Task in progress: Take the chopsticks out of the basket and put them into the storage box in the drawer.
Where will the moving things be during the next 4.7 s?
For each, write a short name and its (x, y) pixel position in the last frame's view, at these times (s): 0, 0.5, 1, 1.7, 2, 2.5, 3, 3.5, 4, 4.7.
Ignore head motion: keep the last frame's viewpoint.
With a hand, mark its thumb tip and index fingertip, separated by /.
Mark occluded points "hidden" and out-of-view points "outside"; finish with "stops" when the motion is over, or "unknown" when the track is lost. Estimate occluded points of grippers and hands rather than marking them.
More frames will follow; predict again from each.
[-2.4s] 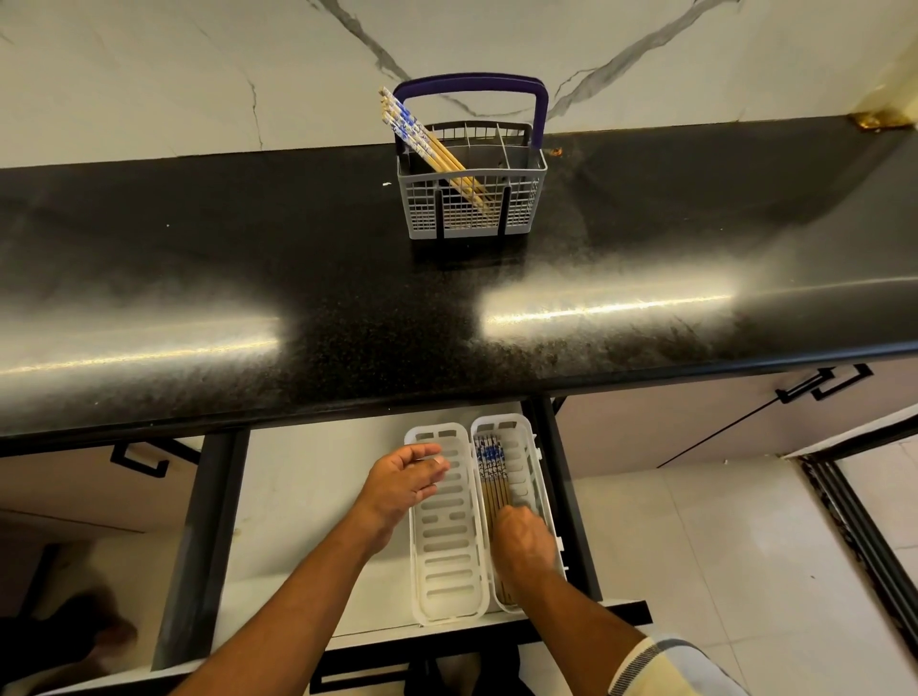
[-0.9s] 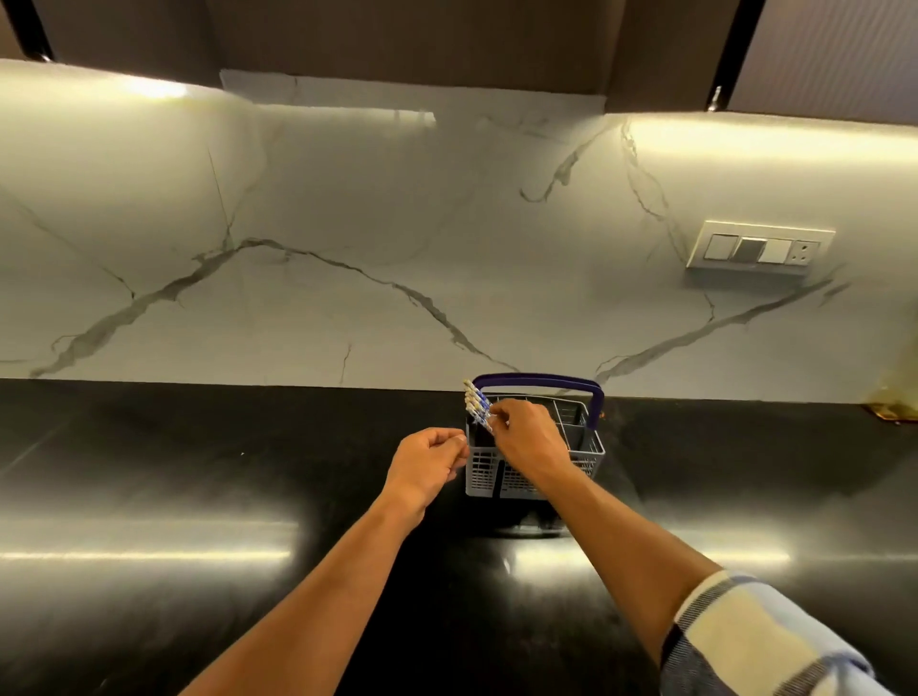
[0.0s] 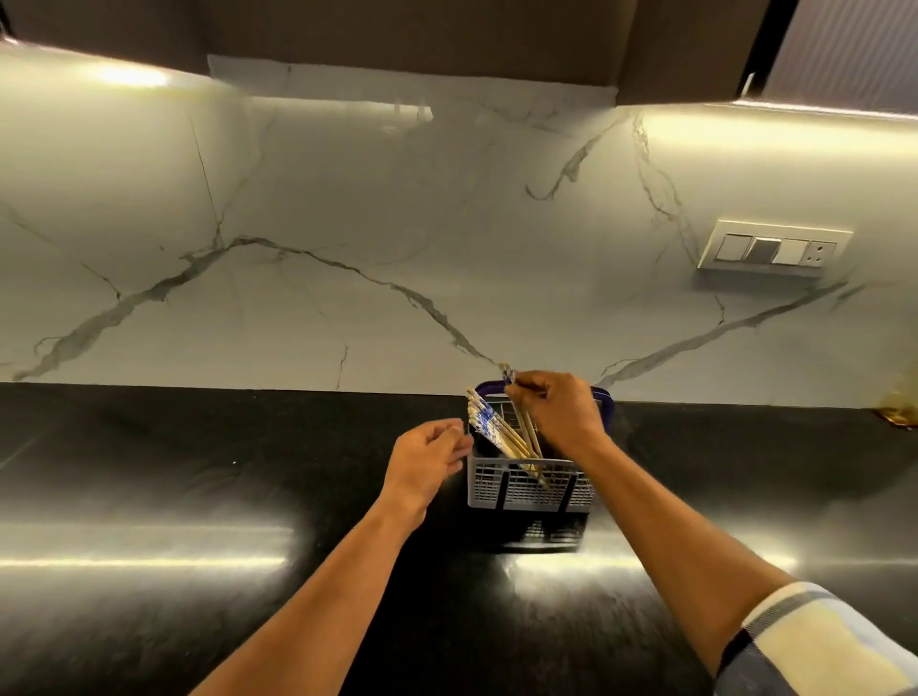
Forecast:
pair of wooden chopsticks with blue-white tops: (525, 419) (593, 414) (658, 611) outside outside outside outside stops
left hand: (460, 428)/(465, 425) (620, 409)/(621, 394) (685, 602)/(687, 584) outside outside outside outside outside outside outside
right hand: (511, 387)/(512, 377) (602, 333)/(596, 329) (718, 656)/(700, 654) outside outside outside outside outside outside outside

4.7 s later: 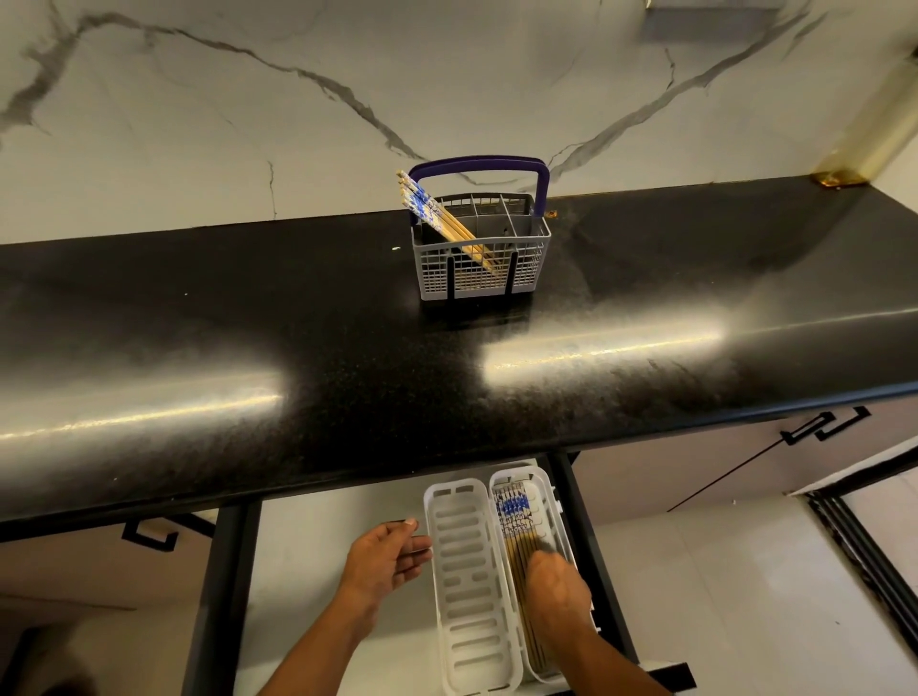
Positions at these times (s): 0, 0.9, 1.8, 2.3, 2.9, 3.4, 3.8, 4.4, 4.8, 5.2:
pair of wooden chopsticks with blue-white tops: hidden hidden (446, 196) (447, 187) (444, 194) (419, 94) (417, 87) (411, 274) (448, 548) (458, 574)
left hand: (411, 526)/(420, 531) (395, 254)/(405, 258) (426, 204)/(422, 206) (426, 195)/(425, 193) (411, 192)/(404, 193) (367, 55)/(371, 48) (391, 10)/outside (414, 188)/(413, 128) (450, 448)/(451, 410) (432, 503)/(426, 476)
right hand: (528, 573)/(529, 561) (461, 238)/(462, 235) (435, 210)/(425, 212) (443, 204)/(442, 201) (443, 194)/(449, 201) (421, 153)/(414, 151) (415, 159)/(405, 165) (429, 310)/(421, 319) (462, 528)/(448, 530) (458, 573)/(449, 575)

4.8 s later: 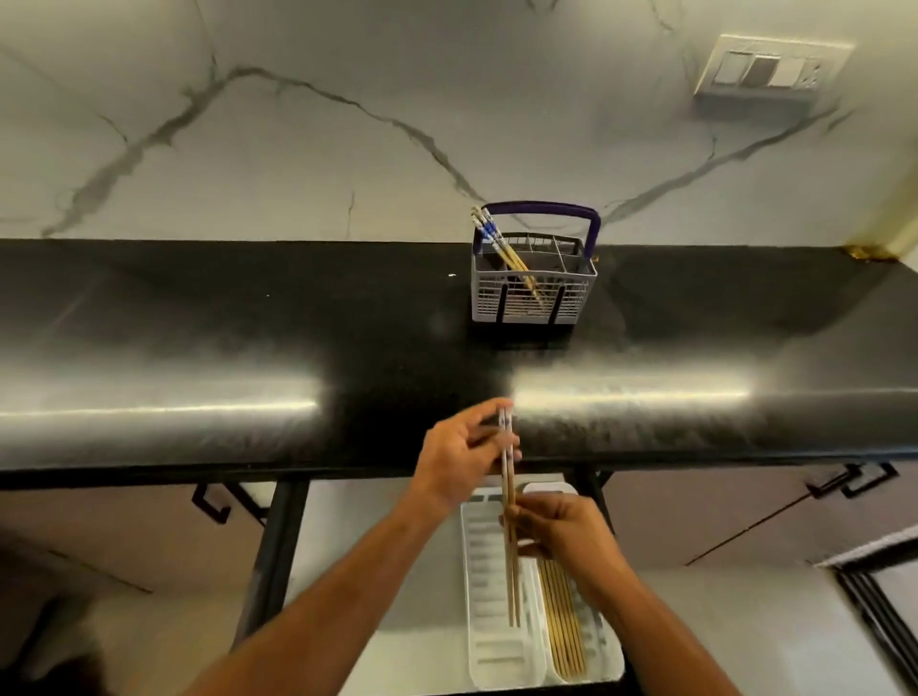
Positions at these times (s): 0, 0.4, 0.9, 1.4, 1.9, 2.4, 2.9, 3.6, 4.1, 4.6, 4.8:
pair of wooden chopsticks with blue-white tops: (511, 517) (497, 565) (477, 591) stops
pair of wooden chopsticks with blue-white tops: hidden hidden hidden hidden hidden hidden hidden (508, 244) (507, 242) (514, 132) (522, 146)
left hand: (508, 440)/(510, 408) (480, 494)/(475, 472) (464, 589)/(462, 573) (462, 593)/(465, 580) (465, 593)/(461, 578) (436, 452)/(441, 451) (469, 248)/(473, 254) (472, 260)/(481, 267) (462, 265)/(469, 271) (510, 148)/(507, 137) (524, 141)/(535, 133)
right hand: (512, 514)/(498, 515) (495, 567)/(486, 568) (479, 580)/(477, 580) (482, 570)/(480, 574) (483, 573)/(481, 574) (544, 424)/(534, 425) (508, 248)/(502, 252) (483, 227)/(491, 222) (487, 224)/(491, 221) (510, 84)/(513, 78) (520, 56)/(519, 56)

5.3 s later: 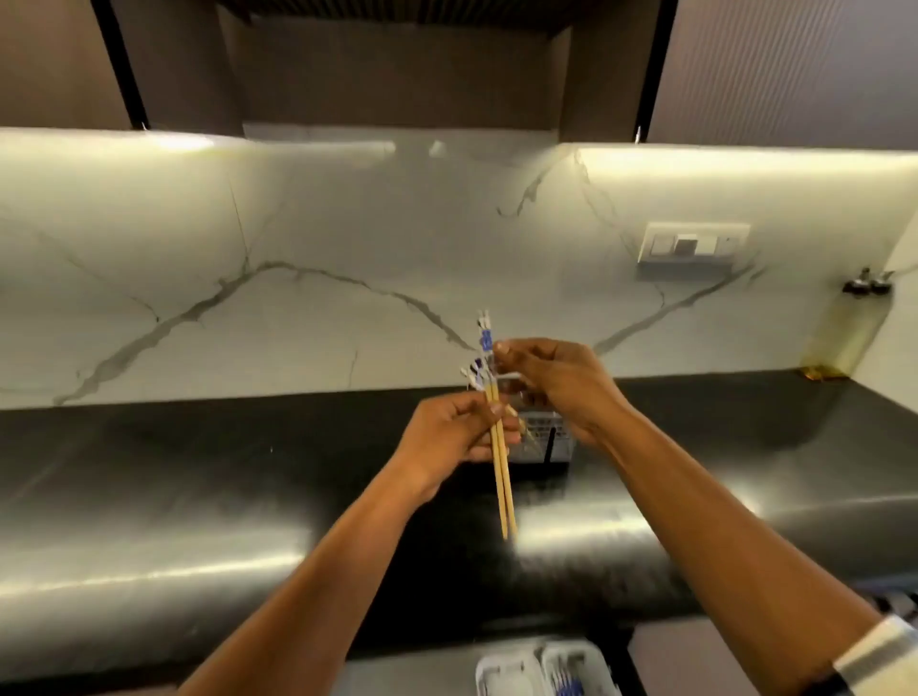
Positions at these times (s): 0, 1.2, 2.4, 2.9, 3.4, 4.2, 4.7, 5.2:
pair of wooden chopsticks with blue-white tops: (496, 426) outside outside outside hidden hidden hidden hidden
left hand: (498, 410)/(512, 408) outside outside outside (498, 619)/(491, 628) unknown
right hand: (500, 349)/(496, 360) outside outside outside (501, 659)/(504, 641) unknown

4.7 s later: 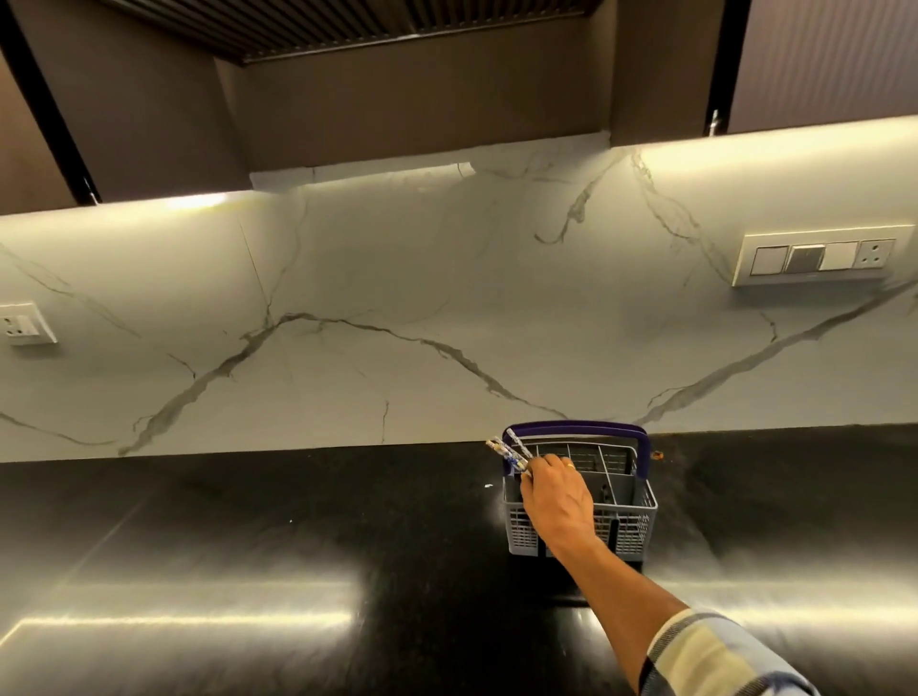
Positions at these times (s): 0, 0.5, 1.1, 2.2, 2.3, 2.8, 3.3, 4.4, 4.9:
pair of wooden chopsticks with blue-white tops: hidden hidden (464, 638) outside outside outside outside outside outside

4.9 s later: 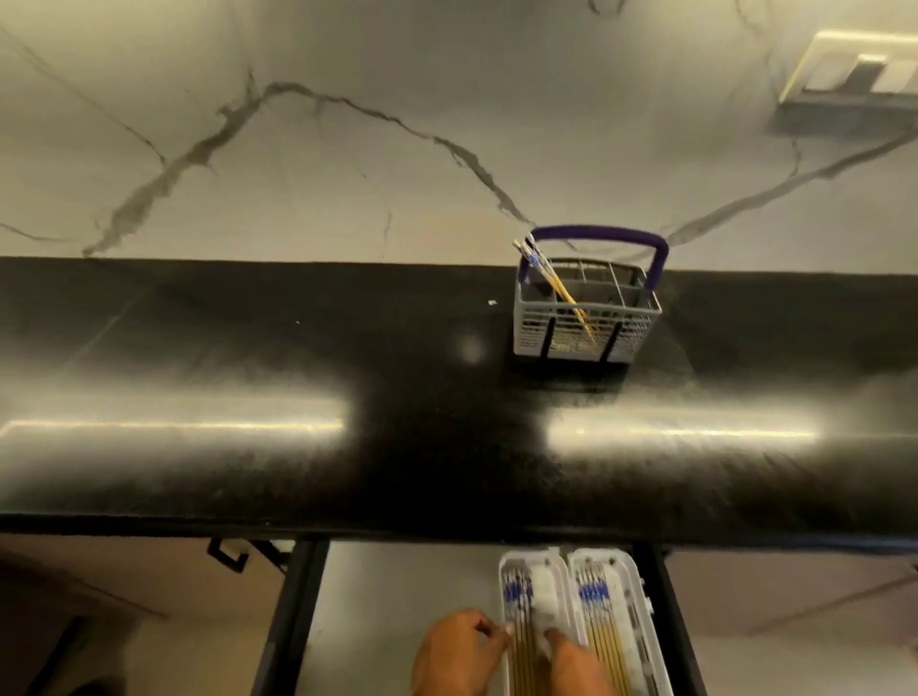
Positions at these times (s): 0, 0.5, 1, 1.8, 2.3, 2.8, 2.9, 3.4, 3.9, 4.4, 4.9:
pair of wooden chopsticks with blue-white tops: hidden hidden hidden (557, 260) (579, 104) (626, 97) (630, 103) (741, 99) (691, 343) (588, 646) (558, 666)
left hand: (514, 614)/(499, 637) (497, 477)/(500, 480) unknown
right hand: (532, 626)/(543, 607) (545, 486)/(543, 470) unknown

